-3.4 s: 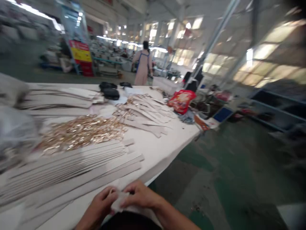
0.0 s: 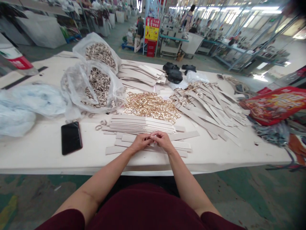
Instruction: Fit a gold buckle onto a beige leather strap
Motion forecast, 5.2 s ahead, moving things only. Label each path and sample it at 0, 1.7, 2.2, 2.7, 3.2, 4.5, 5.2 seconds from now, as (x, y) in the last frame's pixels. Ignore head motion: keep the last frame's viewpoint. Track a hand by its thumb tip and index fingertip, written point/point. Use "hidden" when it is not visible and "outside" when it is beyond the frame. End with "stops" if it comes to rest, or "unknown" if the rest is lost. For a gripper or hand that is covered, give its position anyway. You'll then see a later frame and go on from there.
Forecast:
beige leather strap: (173, 137) hidden hidden hidden (174, 199) (186, 199) (185, 198)
small beige keeper loop: (152, 136) hidden hidden hidden (164, 190) (165, 184) (167, 182)

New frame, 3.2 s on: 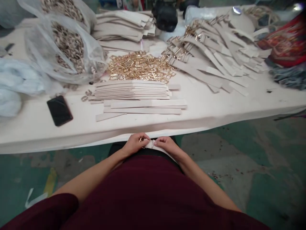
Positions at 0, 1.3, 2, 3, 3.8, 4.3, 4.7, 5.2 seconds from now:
beige leather strap: (162, 149) (174, 149) (173, 148) (163, 139) (162, 144) stops
gold buckle: (145, 141) hidden (149, 137) (149, 133) (148, 135) stops
small beige keeper loop: (153, 144) (154, 140) (156, 138) (158, 136) (155, 138) (158, 138) (159, 140) (159, 142)
left hand: (148, 141)/(149, 141) (149, 138)/(150, 137) (153, 136)/(153, 137) (155, 135)/(156, 127) (151, 132)/(152, 134) (156, 141)/(160, 133) (153, 142)/(157, 135) (155, 138)/(155, 138)
right hand: (153, 144)/(155, 145) (153, 143)/(151, 138) (154, 139)/(153, 130) (156, 139)/(156, 133) (158, 139)/(160, 140) stops

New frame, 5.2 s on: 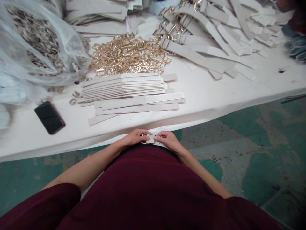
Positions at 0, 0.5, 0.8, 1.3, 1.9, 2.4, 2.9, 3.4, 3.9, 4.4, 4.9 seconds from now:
beige leather strap: (161, 144) (167, 146) (160, 144) (161, 139) (159, 137) (166, 143) (168, 145) (171, 148) (169, 145) stops
small beige keeper loop: (156, 141) (156, 142) (156, 139) (156, 138) (154, 136) (151, 135) (152, 136) (153, 137) (153, 133) (150, 138) (151, 138)
left hand: (152, 139)/(152, 137) (152, 140)/(152, 139) (150, 135)/(150, 135) (150, 136)/(150, 136) (149, 135)/(149, 135) (148, 134)/(149, 133) (149, 135)/(149, 130) (151, 137)/(152, 135) (150, 137)/(149, 132) (146, 138)/(142, 137) (148, 139)/(150, 137)
right hand: (155, 138)/(155, 139) (156, 139)/(156, 141) (155, 138)/(157, 142) (157, 142)/(157, 139) (157, 142)/(158, 141) (149, 141)/(152, 140) (151, 139)/(153, 140) (155, 135)/(155, 137) (152, 138)/(155, 132) (154, 139)/(155, 138) (153, 141)/(155, 136)

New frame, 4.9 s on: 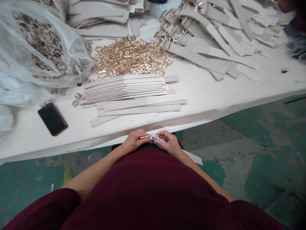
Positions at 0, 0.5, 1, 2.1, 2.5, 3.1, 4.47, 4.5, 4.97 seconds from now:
beige leather strap: (171, 146) (172, 149) (166, 146) (173, 150) (175, 150) (174, 144) (172, 138) (171, 138) (167, 140)
gold buckle: (143, 137) (147, 139) (147, 137) (147, 139) (149, 137) (148, 135) (150, 126) (150, 126) (148, 132)
small beige keeper loop: (153, 139) (155, 141) (156, 138) (154, 140) (156, 140) (155, 139) (157, 129) (157, 130) (157, 134)
left hand: (150, 140)/(152, 138) (150, 141)/(150, 142) (154, 139)/(153, 141) (153, 145)/(156, 137) (149, 141)/(151, 136) (153, 141)/(160, 138) (159, 135)/(161, 124) (159, 137)/(162, 125) (154, 136)/(158, 126)
right hand: (156, 142)/(157, 137) (158, 141)/(157, 141) (156, 137)/(158, 139) (156, 138)/(159, 141) (159, 139)/(159, 141) (160, 144)/(157, 143) (160, 130)/(159, 137) (161, 129)/(161, 136) (164, 131)/(166, 137)

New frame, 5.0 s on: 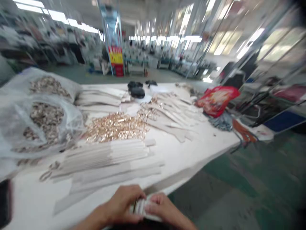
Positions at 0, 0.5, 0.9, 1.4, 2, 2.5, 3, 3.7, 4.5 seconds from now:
beige leather strap: (153, 214) (178, 98) hidden hidden hidden hidden hidden hidden hidden
beige leather strap: hidden hidden hidden (116, 143) (128, 179) (123, 197) (134, 182) (135, 181) (144, 193)
small beige keeper loop: hidden hidden hidden hidden hidden hidden hidden (72, 146) (114, 162)
right hand: (149, 202)/(153, 209) (173, 102)/(172, 100) (130, 154)/(128, 151) (130, 158)/(127, 154) (132, 178)/(139, 182) (115, 190)/(117, 200) (123, 183)/(123, 179) (124, 178)/(124, 177) (124, 169)/(122, 176)

